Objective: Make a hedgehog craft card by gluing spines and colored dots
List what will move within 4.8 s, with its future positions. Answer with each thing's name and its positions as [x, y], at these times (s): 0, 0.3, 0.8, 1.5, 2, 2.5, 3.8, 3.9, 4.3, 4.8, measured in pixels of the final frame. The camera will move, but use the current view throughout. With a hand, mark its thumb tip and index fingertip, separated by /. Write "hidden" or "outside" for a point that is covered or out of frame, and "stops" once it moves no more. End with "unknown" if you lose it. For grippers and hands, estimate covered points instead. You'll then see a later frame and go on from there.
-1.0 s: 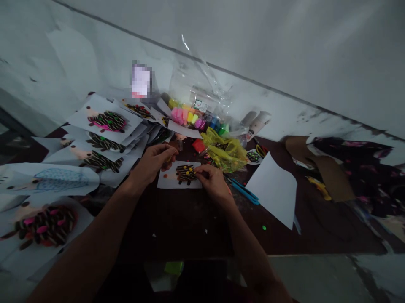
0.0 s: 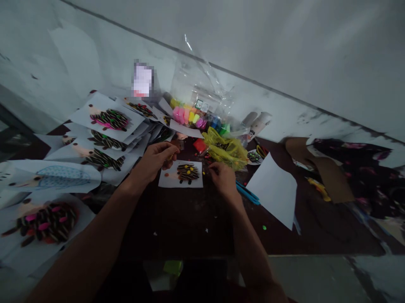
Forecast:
small yellow clay dot: [204, 173] [203, 173] [198, 172] [195, 175] [196, 174] hidden hidden hidden hidden hidden
left hand: [180, 147]/[178, 153] [180, 147]/[177, 153] [181, 148]/[178, 154] [181, 148]/[178, 154] [181, 148]/[178, 154] [180, 147]/[178, 150] [158, 152]/[165, 150] [153, 156]/[161, 153] [140, 188]/[141, 189] [118, 205]/[125, 211]
right hand: [210, 170]/[206, 168] [206, 173]/[202, 172] [199, 174]/[195, 174] [197, 175]/[195, 177] [198, 174]/[194, 176] [203, 170]/[199, 170] [204, 164]/[202, 172] [204, 165]/[201, 171] [210, 169]/[203, 166] [209, 169]/[205, 167]

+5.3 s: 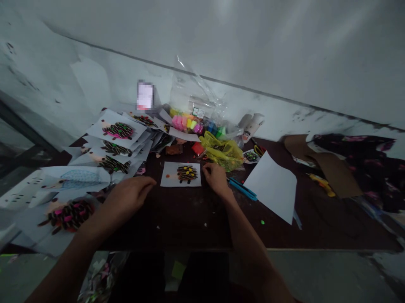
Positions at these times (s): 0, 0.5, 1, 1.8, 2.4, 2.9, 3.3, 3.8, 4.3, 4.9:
hedgehog card with yellow dots: [181, 174] [181, 174] [182, 175] [186, 174] [186, 165] [188, 129] [170, 118] [160, 118] [161, 120] [162, 122]
left hand: [150, 183]/[155, 185] [161, 167]/[163, 167] [163, 170]/[164, 172] [164, 167]/[168, 166] [172, 155]/[171, 159] [175, 143]/[181, 149] [190, 150]/[193, 159] [194, 153]/[195, 162] [196, 155]/[196, 163] [191, 162]/[191, 160]
right hand: [205, 168]/[201, 169] [199, 166]/[197, 166] [200, 166]/[198, 167] [203, 170]/[197, 168] [201, 163]/[199, 163] [201, 132]/[204, 132] [177, 117]/[180, 117] [165, 113]/[166, 114] [175, 123]/[170, 118] [198, 153]/[193, 154]

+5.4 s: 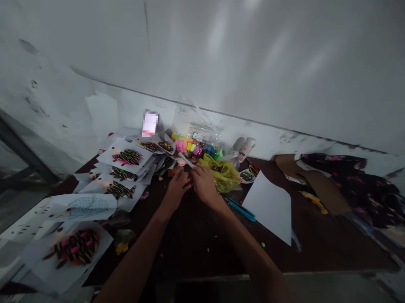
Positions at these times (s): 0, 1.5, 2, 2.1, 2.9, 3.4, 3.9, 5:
small blank white card: [187, 161] [197, 181] [195, 191] [189, 198] [188, 203] stops
orange pen: [221, 200] [221, 200] hidden hidden hidden hidden [216, 197] [196, 192]
left hand: [188, 175]/[186, 172] [190, 180]/[185, 178] [177, 177]/[175, 176] [172, 184]/[172, 182] [137, 224]/[155, 211] [182, 209]/[186, 198] [179, 198]/[185, 194] [175, 212]/[178, 198]
right hand: [192, 175]/[187, 171] [221, 177]/[219, 178] unknown

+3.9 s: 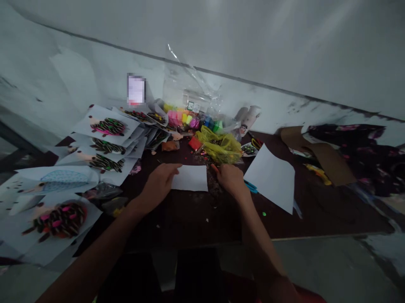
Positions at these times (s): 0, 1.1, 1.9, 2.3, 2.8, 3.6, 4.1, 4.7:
orange pen: [216, 171] [194, 163] [186, 164] stops
left hand: [175, 171]/[182, 167] [173, 186]/[176, 172] [171, 182]/[174, 169] stops
right hand: [216, 167]/[221, 173] [180, 163]/[188, 169] [176, 165]/[177, 174] [175, 167]/[176, 175] stops

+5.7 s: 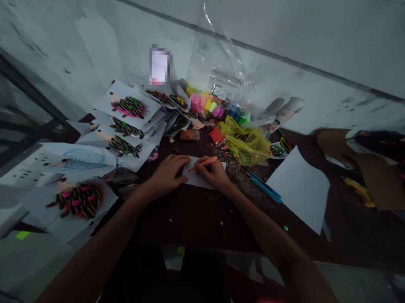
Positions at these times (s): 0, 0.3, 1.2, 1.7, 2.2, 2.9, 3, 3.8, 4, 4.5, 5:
orange pen: [204, 163] [204, 164] [203, 164] [204, 165] [203, 165] [203, 165] [203, 165] [206, 166] [207, 166] [209, 166] [211, 167]
right hand: [193, 163]/[192, 172] [192, 165]/[192, 173] [193, 165]/[194, 174] [193, 165]/[194, 174] [193, 165]/[193, 174] [194, 166]/[194, 175] [193, 165]/[193, 174] [195, 166]/[196, 175] [197, 166]/[198, 176] [199, 166]/[199, 176] [201, 167]/[200, 174]

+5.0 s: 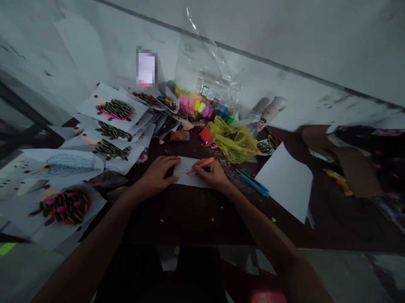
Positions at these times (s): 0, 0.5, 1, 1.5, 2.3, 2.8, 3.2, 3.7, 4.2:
left hand: [176, 176]/[182, 162] [176, 176]/[182, 162] [179, 176]/[184, 162] [178, 176]/[184, 163] [178, 177]/[183, 163] [178, 176]/[183, 163] [178, 176]/[183, 163] [178, 176]/[183, 163] [185, 173]/[193, 161]

